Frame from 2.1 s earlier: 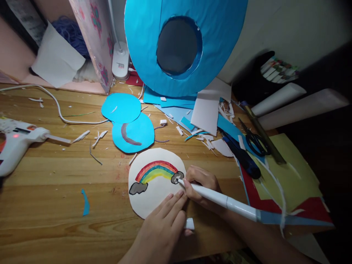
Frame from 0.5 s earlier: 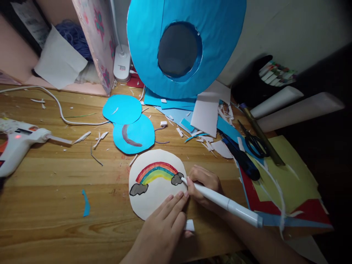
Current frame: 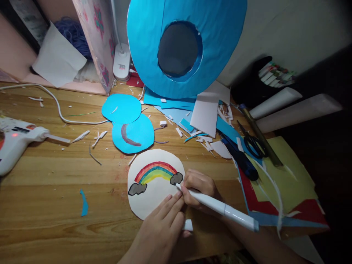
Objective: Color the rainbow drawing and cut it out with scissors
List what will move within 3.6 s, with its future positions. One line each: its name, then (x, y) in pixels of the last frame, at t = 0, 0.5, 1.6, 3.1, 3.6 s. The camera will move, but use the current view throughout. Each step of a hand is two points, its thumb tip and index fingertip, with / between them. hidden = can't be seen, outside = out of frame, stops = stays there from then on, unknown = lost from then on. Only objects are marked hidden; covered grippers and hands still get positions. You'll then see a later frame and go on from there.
white marker with gray ink: (218, 207) (219, 205) (214, 201) outside (202, 206)
white paper disc with rainbow drawing: (156, 184) (156, 184) (155, 184) (157, 199) (154, 191)
small white marker cap: (188, 226) (188, 226) (187, 226) (186, 262) (160, 244)
left hand: (190, 229)/(187, 216) (189, 228)/(187, 217) (191, 229)/(187, 215) outside/(192, 249) (160, 250)/(158, 235)
right hand: (183, 185)/(189, 196) (185, 182)/(190, 192) (181, 182)/(187, 190) outside (166, 198)/(170, 193)

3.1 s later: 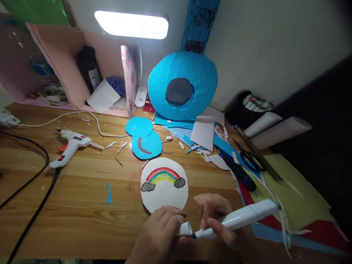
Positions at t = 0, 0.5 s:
white marker with gray ink: (238, 219) (197, 192)
small white marker cap: (185, 230) (166, 231)
left hand: (188, 237)/(190, 225) (166, 232)/(165, 226)
right hand: (210, 221)/(210, 233) (171, 185)/(174, 185)

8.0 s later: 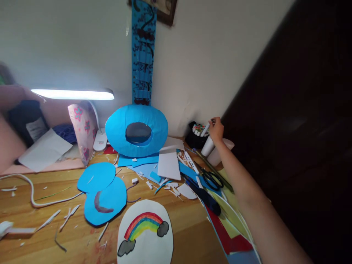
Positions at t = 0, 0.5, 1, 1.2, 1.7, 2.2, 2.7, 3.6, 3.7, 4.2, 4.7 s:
white marker with gray end band: (206, 129) (206, 130) (179, 214) (165, 234) (164, 236) outside (180, 236) (152, 222) (153, 223) (153, 225) (154, 221)
white paper disc with rainbow drawing: (145, 235) (145, 235) (145, 235) (145, 235) (145, 235) (145, 235) (145, 242) stops
right hand: (209, 121)/(209, 120) (207, 125)/(206, 124) (192, 183)/(189, 181) (178, 200)/(174, 196) (164, 236)/(158, 246) outside (180, 225)/(167, 214) (124, 240)/(135, 244) stops

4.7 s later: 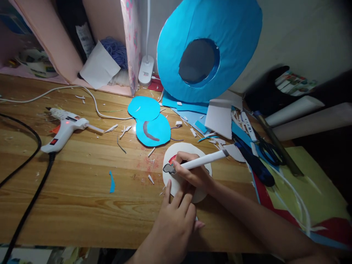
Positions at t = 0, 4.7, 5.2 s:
white paper disc with rainbow drawing: (187, 172) (187, 165) (187, 165)
right hand: (172, 163)/(182, 171) (294, 74)/(298, 72) outside/(347, 45)

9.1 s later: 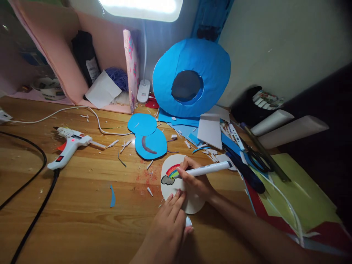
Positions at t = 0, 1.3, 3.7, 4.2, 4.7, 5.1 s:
white marker with dark end: (204, 170) (195, 176) (216, 174) (216, 173) (193, 182) (192, 183)
small white marker cap: (188, 221) (188, 222) (175, 176) stops
right hand: (176, 169)/(185, 176) (169, 176)/(179, 182) (200, 164)/(195, 157) (200, 163)/(196, 156) (181, 182)/(181, 175) (181, 179)/(181, 174)

